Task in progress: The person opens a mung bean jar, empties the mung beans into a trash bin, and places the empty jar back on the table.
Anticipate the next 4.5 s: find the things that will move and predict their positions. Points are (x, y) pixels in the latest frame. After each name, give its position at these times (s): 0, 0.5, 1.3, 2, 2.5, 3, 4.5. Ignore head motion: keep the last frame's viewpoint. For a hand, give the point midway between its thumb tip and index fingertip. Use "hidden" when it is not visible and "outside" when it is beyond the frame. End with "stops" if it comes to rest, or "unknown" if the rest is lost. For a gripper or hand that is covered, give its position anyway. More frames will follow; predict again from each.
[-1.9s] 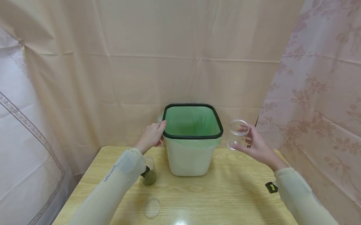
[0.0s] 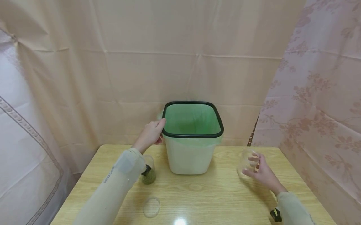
left hand: (165, 127) (165, 127) (165, 127) (166, 127) (165, 127) (166, 127) (157, 137)
right hand: (248, 161) (247, 163) (248, 165) (247, 166) (248, 166) (248, 166) (240, 165)

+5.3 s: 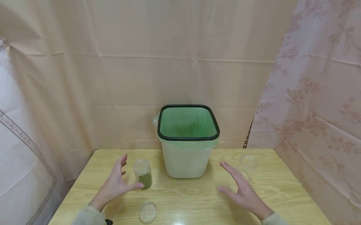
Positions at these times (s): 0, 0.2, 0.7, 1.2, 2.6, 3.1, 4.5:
lidded clear jar of mung beans: (143, 174) (143, 174) (143, 174) (143, 174) (143, 175) (143, 175) (156, 178)
left hand: (135, 169) (135, 171) (137, 176) (141, 176) (145, 176) (145, 175) (158, 180)
right hand: (221, 176) (220, 177) (216, 179) (212, 181) (204, 181) (204, 181) (201, 183)

